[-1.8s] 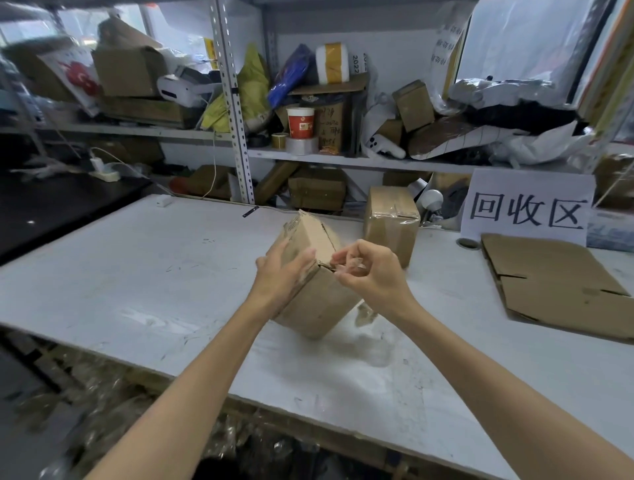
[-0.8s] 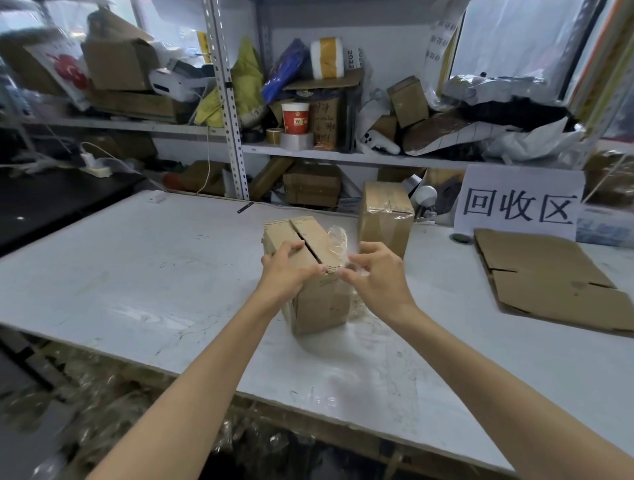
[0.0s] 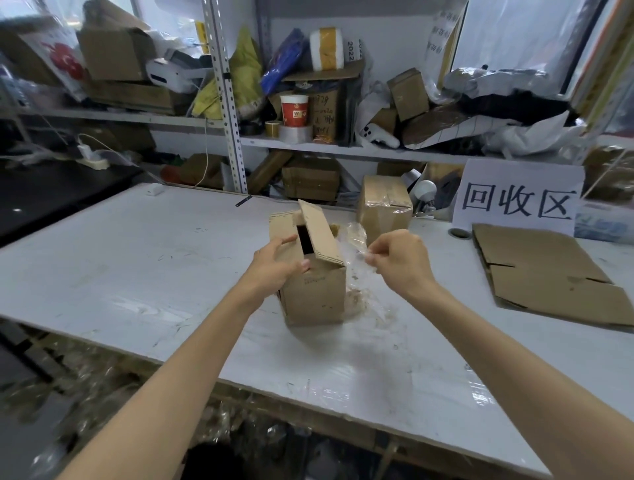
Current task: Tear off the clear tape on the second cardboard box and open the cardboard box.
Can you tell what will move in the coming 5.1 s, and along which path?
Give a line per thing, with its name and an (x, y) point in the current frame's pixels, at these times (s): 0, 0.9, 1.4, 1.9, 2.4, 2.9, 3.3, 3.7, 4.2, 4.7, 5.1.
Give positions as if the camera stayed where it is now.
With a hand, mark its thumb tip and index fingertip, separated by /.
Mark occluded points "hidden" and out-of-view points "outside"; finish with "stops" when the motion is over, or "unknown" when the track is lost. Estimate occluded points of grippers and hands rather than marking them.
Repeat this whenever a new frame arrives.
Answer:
small brown cardboard box with printed flaps: (310, 268) (310, 273) (310, 275) (310, 272) (294, 243) (293, 244) (285, 249) (290, 248) (279, 237) (285, 257) (281, 260)
crumpled clear packing tape: (355, 267) (351, 268) (351, 274) (348, 276) (331, 248) (344, 253) (357, 270) (348, 274) (370, 273) (346, 284) (327, 289)
left hand: (310, 256)/(299, 231) (323, 262)/(284, 229) (322, 263)/(290, 227) (338, 266)/(290, 230) (300, 258)/(256, 225) (296, 254)/(261, 230) (270, 258)/(248, 240) (286, 257)/(256, 237) (252, 238)/(235, 238) (265, 236)/(244, 247) (265, 214)/(241, 233)
right hand: (366, 252)/(366, 253) (359, 262)/(366, 238) (369, 260)/(359, 260) (344, 264)/(338, 268) (352, 248)/(335, 230) (359, 247)/(344, 229) (368, 242)/(356, 247) (342, 259)/(351, 253) (396, 254)/(395, 250) (339, 252)/(348, 263) (331, 271)/(320, 278)

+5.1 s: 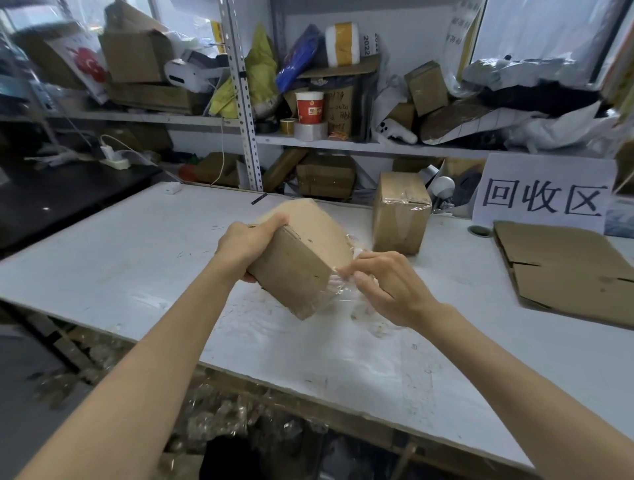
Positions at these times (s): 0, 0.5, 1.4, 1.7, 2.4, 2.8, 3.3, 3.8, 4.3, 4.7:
small brown cardboard box with printed flaps: (299, 257) (314, 236) (320, 233) (318, 232) (319, 231) (320, 231) (324, 233) (323, 232) stops
crumpled clear packing tape: (347, 287) (367, 289) (360, 280) (355, 280) (351, 285) (346, 283) (360, 275) (391, 265) (400, 250) (353, 258)
left hand: (283, 212)/(259, 231) (304, 216)/(281, 188) (310, 204)/(294, 190) (307, 203)/(289, 190) (314, 203)/(294, 193) (314, 203)/(294, 192) (323, 202)/(299, 195) (316, 205)/(306, 193) (300, 193)/(303, 195) (318, 200)/(311, 195)
right hand: (351, 269)/(339, 276) (361, 244)/(349, 229) (354, 259)/(353, 256) (371, 267)/(354, 266) (343, 265)/(338, 266) (343, 266)/(338, 256) (332, 261)/(342, 228) (332, 250)/(330, 259) (326, 250)/(349, 215) (332, 226)/(331, 233)

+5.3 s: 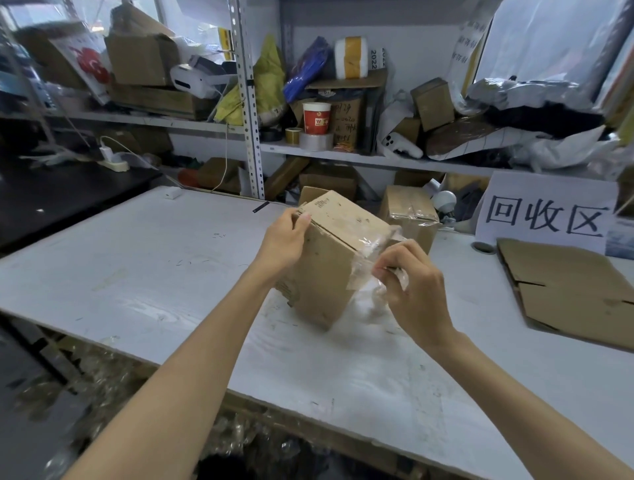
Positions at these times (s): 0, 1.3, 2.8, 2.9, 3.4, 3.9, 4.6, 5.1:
small brown cardboard box with printed flaps: (334, 257) (360, 255) (356, 257) (356, 256) (351, 256) (360, 256) (354, 274) (332, 252)
crumpled clear packing tape: (371, 273) (408, 306) (399, 307) (399, 306) (404, 293) (408, 300) (419, 295) (405, 296)
left hand: (306, 208)/(303, 204) (381, 270)/(340, 191) (373, 267)/(339, 195) (372, 266)/(338, 196) (368, 260)/(325, 192) (386, 279)/(353, 207) (366, 268)/(332, 216) (333, 233)/(286, 208)
right hand: (380, 266)/(381, 268) (389, 268)/(390, 257) (397, 268)/(404, 273) (394, 265)/(403, 269) (405, 255)/(414, 265) (414, 264)/(406, 259) (412, 261)/(409, 234) (420, 287)/(423, 286)

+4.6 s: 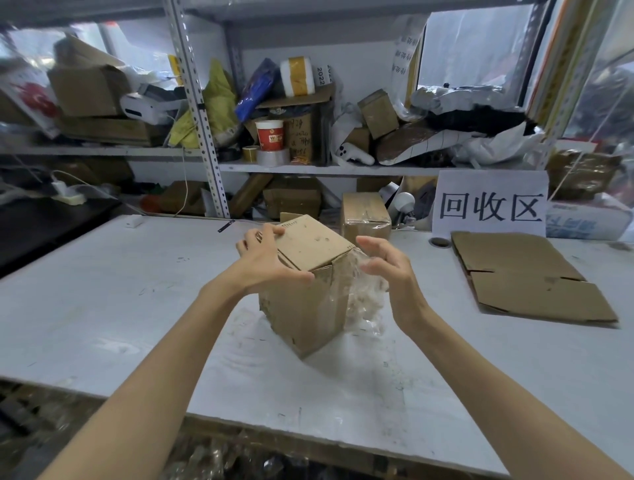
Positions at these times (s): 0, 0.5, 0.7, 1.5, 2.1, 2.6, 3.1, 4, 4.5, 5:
small brown cardboard box with printed flaps: (307, 282) (284, 264) (289, 276) (302, 276) (285, 262) (292, 263) (298, 262) (274, 259) (285, 269) (277, 254)
crumpled clear packing tape: (365, 295) (358, 298) (346, 304) (346, 314) (352, 318) (344, 317) (344, 316) (343, 346) (353, 352) (337, 336)
left hand: (314, 276)/(283, 229) (279, 245)/(238, 226) (280, 240)/(245, 226) (310, 276)/(254, 243) (293, 253)/(245, 250) (298, 253)/(252, 252) (306, 259)/(257, 247) (291, 250)/(232, 264) (295, 248)/(247, 271) (296, 254)/(237, 255)
right hand: (352, 264)/(352, 239) (370, 287)/(372, 286) (348, 272)/(348, 273) (328, 283)/(327, 252) (335, 314)/(333, 308) (320, 296)/(328, 252) (330, 285)/(321, 254) (305, 311)/(307, 290) (310, 316)/(318, 306) (316, 315)/(325, 297)

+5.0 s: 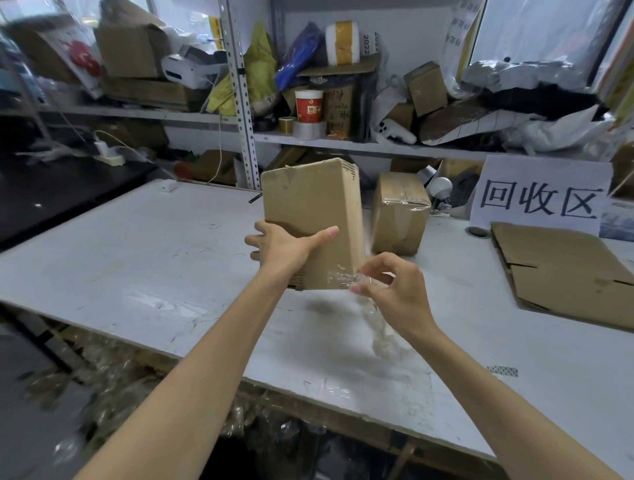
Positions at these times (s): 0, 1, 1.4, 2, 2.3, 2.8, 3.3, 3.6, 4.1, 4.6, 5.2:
small brown cardboard box with printed flaps: (314, 226) (297, 243) (308, 241) (307, 270) (310, 271) (311, 271) (311, 271) (311, 271) (301, 197) (318, 224) (330, 205)
crumpled clear packing tape: (374, 312) (377, 323) (378, 305) (385, 305) (380, 306) (373, 305) (390, 314) stops
left hand: (335, 227)/(273, 224) (315, 226)/(261, 233) (311, 232)/(288, 237) (324, 257)/(291, 232) (326, 256)/(292, 234) (331, 255)/(305, 224) (311, 237)/(288, 242) (317, 235)/(288, 242) (257, 185)/(258, 187) (289, 200)/(280, 189) (269, 223)/(267, 172)
right hand: (350, 290)/(362, 273) (369, 284)/(363, 283) (350, 272)/(369, 260) (373, 273)/(377, 273) (381, 290)/(378, 276) (392, 293)/(384, 302) (323, 239)/(339, 240) (310, 239)/(332, 251) (318, 245)/(343, 204) (353, 225)/(376, 196) (391, 209)/(382, 166)

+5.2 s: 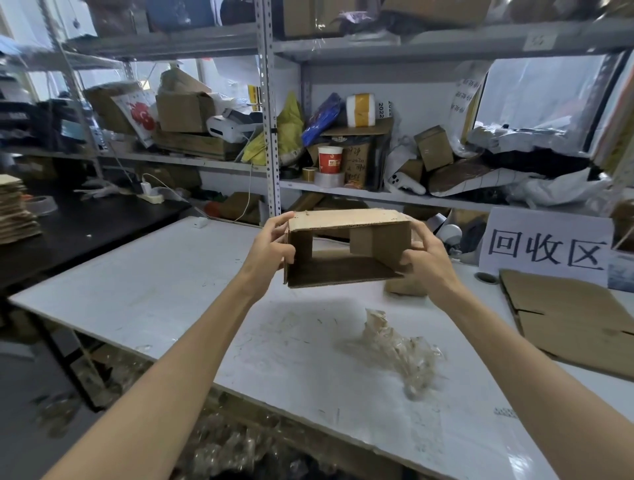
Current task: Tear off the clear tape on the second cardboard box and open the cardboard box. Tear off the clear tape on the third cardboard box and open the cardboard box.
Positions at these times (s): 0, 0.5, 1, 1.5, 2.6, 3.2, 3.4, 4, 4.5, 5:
small brown cardboard box with printed flaps: (349, 247) (344, 241) (350, 246) (366, 237) (544, 260) (573, 308) (584, 311) (564, 320) (588, 320) (588, 320)
tape-sealed brown cardboard box: (404, 277) (404, 277) (404, 277) (404, 277) (404, 277) (404, 277) (404, 277) (404, 277) (404, 277) (411, 255)
left hand: (296, 260)/(296, 218) (282, 228)/(285, 212) (301, 221)/(305, 226) (344, 249)/(311, 220) (483, 270)/(473, 273) (532, 285)/(514, 285) (544, 289)/(529, 290) (544, 315)/(512, 290) (465, 283)/(450, 283) (409, 238)/(388, 238)
right hand: (401, 253)/(393, 217) (400, 262)/(393, 224) (408, 219)/(403, 235) (386, 252)/(416, 237) (545, 262)/(561, 255) outside (621, 310)/outside (605, 324)/(594, 316) (516, 282)/(519, 281) (417, 229)/(432, 240)

